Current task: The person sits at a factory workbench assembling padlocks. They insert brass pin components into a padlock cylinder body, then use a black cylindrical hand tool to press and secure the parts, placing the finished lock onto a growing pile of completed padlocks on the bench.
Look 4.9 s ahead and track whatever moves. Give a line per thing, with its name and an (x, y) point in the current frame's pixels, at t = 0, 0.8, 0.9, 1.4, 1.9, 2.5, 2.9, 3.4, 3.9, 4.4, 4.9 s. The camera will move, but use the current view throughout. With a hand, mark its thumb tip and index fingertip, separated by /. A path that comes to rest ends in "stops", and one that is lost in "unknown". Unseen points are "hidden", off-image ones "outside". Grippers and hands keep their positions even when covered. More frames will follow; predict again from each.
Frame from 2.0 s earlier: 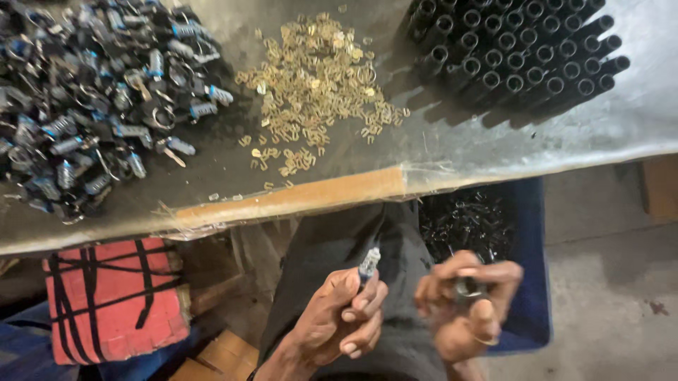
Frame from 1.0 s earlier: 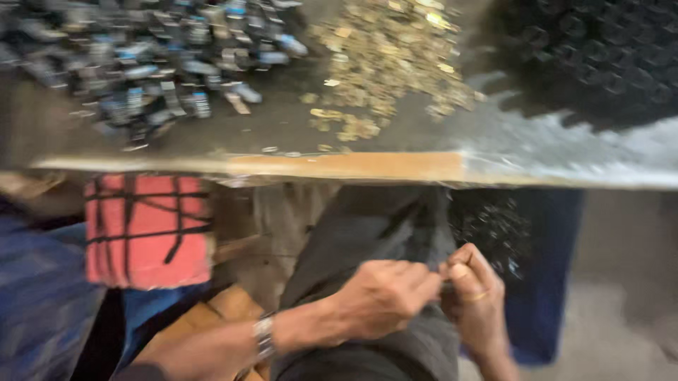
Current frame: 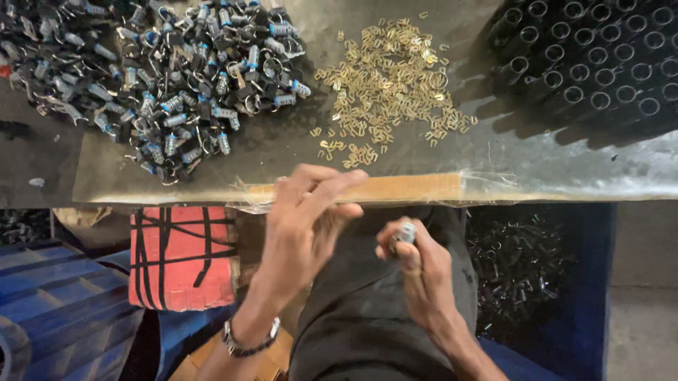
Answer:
silver and blue lock cylinder with keys: (405, 234) (440, 272) (443, 272) (432, 274) (437, 268) (434, 269) (435, 268) (404, 287) (393, 250) (416, 277) (447, 293)
black tubular lock housing: hidden hidden hidden hidden hidden hidden hidden hidden (644, 122) (515, 280) (472, 303)
left hand: (359, 218)/(359, 188) (412, 270)/(413, 255) (416, 272)/(418, 263) (415, 275)/(413, 264) (413, 273)/(412, 262) (422, 274)/(420, 263) (426, 274)/(421, 261) (405, 296)/(414, 276) (403, 256)/(404, 247) (404, 270)/(434, 277) (429, 290)/(430, 318)
right hand: (396, 239)/(382, 234) (455, 275)/(420, 282) (460, 275)/(427, 290) (442, 281)/(422, 281) (450, 277)/(438, 266) (434, 282)/(442, 271) (432, 286)/(445, 277) (540, 235)/(551, 227) (615, 135)/(669, 127) (548, 291)/(518, 267) (495, 288)/(484, 294)

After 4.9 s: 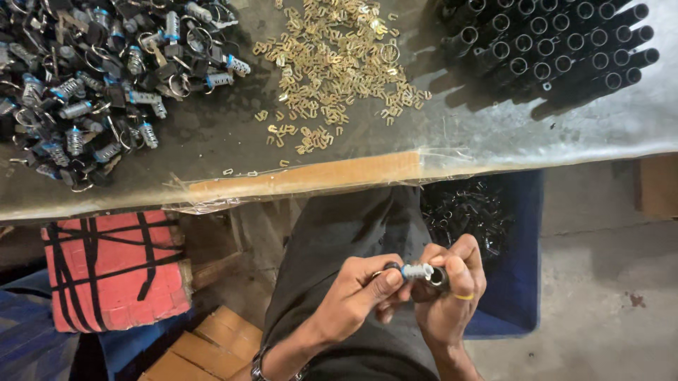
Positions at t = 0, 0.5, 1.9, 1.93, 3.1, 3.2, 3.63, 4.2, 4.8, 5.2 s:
silver and blue lock cylinder with keys: (237, 66) (237, 66) hidden hidden (386, 245) (387, 236) (398, 251) (388, 255) (387, 255) (389, 262)
left hand: (397, 272)/(399, 298) (398, 284)/(380, 288) (228, 104)/(230, 77) (223, 102)/(230, 76) (300, 210)/(296, 198) (312, 226)/(309, 219) (361, 248)/(361, 241) (364, 249)/(361, 242) (374, 261)/(372, 252) (380, 262)/(375, 253)
right hand: (456, 259)/(446, 266) (449, 257)/(443, 268) (370, 224)/(366, 214) (368, 226)/(365, 216) (389, 246)/(372, 255) (391, 246)/(371, 251) (412, 250)/(382, 253) (388, 269)/(394, 253) (387, 274)/(394, 259) (391, 276)/(396, 264)

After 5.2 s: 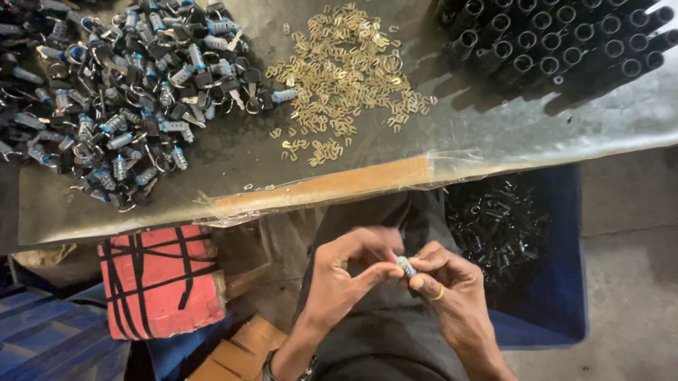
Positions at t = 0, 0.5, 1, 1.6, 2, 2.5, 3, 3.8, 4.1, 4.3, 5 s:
silver and blue lock cylinder with keys: (407, 267) (378, 254) (371, 251) (389, 234) (383, 245) (395, 250) (416, 265) (427, 275) hidden hidden hidden
black tubular lock housing: hidden hidden (578, 80) (510, 230) (457, 257) (449, 253) (436, 269) (456, 274) (443, 269) hidden hidden
silver and blue lock cylinder with keys: (284, 95) (284, 95) (284, 95) (284, 95) (284, 95) (284, 95) (284, 95) (284, 95) (284, 95) (284, 95) (303, 125)
left hand: (397, 268)/(392, 259) (381, 259)/(390, 258) (369, 256)/(375, 260) (373, 236)/(400, 228) (364, 247)/(378, 273) (388, 263)/(396, 292) (404, 270)/(397, 298) (414, 287)/(400, 285) (420, 279)/(416, 272) (430, 271)/(426, 242) (297, 146)/(287, 129)
right hand: (411, 281)/(415, 269) (487, 201)/(497, 189) (529, 89)/(564, 71) (510, 231)/(520, 209) (436, 266)/(443, 239) (460, 264)/(450, 245) (454, 249)/(447, 254) (454, 254)/(456, 262) (446, 247)/(447, 259) (487, 237)/(479, 247) (423, 247)/(425, 212)

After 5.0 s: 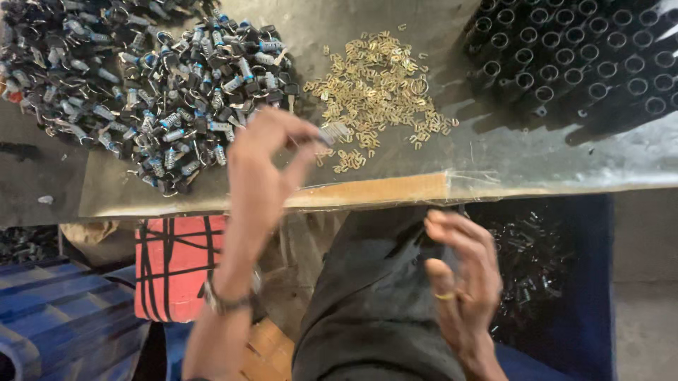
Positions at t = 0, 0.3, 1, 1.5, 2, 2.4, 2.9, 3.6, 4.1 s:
silver and blue lock cylinder with keys: (332, 134) (440, 252) (432, 257) (417, 261) (418, 266) (417, 266) (420, 274) (391, 258) (403, 262)
black tubular lock housing: hidden hidden hidden hidden hidden hidden hidden (544, 105) (500, 267)
small brass U-shaped clip: hidden hidden (374, 196) (387, 249) (409, 263) (409, 262) hidden hidden hidden
left hand: (325, 153)/(317, 137) (356, 190)/(357, 169) (369, 204)/(367, 199) (377, 248)/(383, 239) (401, 264)/(399, 254) (401, 268)/(398, 259) (406, 277)/(404, 264) (392, 261)/(393, 257) (388, 261)/(419, 259)
right hand: (432, 257)/(438, 226) (405, 241)/(383, 239) (420, 258)/(407, 258) (425, 267)/(402, 258) (431, 271)/(420, 276) (424, 275)/(423, 274) (427, 284)/(427, 283) (517, 107)/(558, 95) (508, 274)/(516, 263)

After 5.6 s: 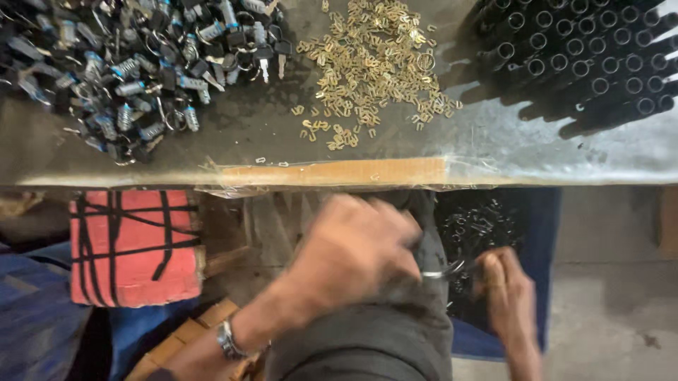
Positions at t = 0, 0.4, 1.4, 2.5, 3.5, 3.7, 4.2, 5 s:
silver and blue lock cylinder with keys: hidden hidden (247, 88) (407, 258) (402, 260) (399, 259) (385, 255) (385, 241)
small brass U-shaped clip: (374, 178) (354, 188) (307, 211) (399, 254) (405, 255) hidden hidden hidden
left hand: (408, 264)/(399, 235) (365, 198)/(377, 182) (301, 215)/(301, 206) (388, 256)/(387, 250) (395, 260)/(393, 251) (394, 261)/(393, 252) (386, 261)/(390, 251) (373, 240)/(401, 238)
right hand: (482, 263)/(479, 263) (435, 232)/(441, 218) (251, 106)/(233, 82) (414, 265)/(406, 262) (411, 267)/(403, 265) (407, 271)/(401, 267) (447, 250)/(456, 227) (478, 267)/(483, 241)

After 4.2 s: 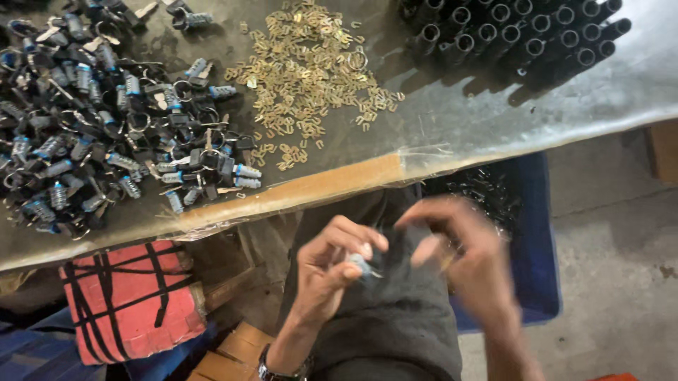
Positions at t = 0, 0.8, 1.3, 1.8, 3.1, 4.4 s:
silver and blue lock cylinder with keys: (359, 265) (361, 247) (390, 275) (397, 286) hidden hidden
black tubular lock housing: hidden (449, 247) (417, 275) (424, 282) hidden hidden
silver and blue lock cylinder with keys: (247, 183) (247, 183) (247, 183) (247, 183) (350, 225) (387, 259)
left hand: (360, 271)/(364, 258) (347, 250)/(378, 240) (377, 285)/(377, 306) (379, 302)/(370, 299) (331, 232)/(314, 197) (366, 266)/(364, 257)
right hand: (424, 243)/(427, 218) (448, 259)/(454, 229) (439, 267)/(427, 259) (426, 267)/(421, 269) (347, 235)/(345, 217) (397, 274)/(378, 261)

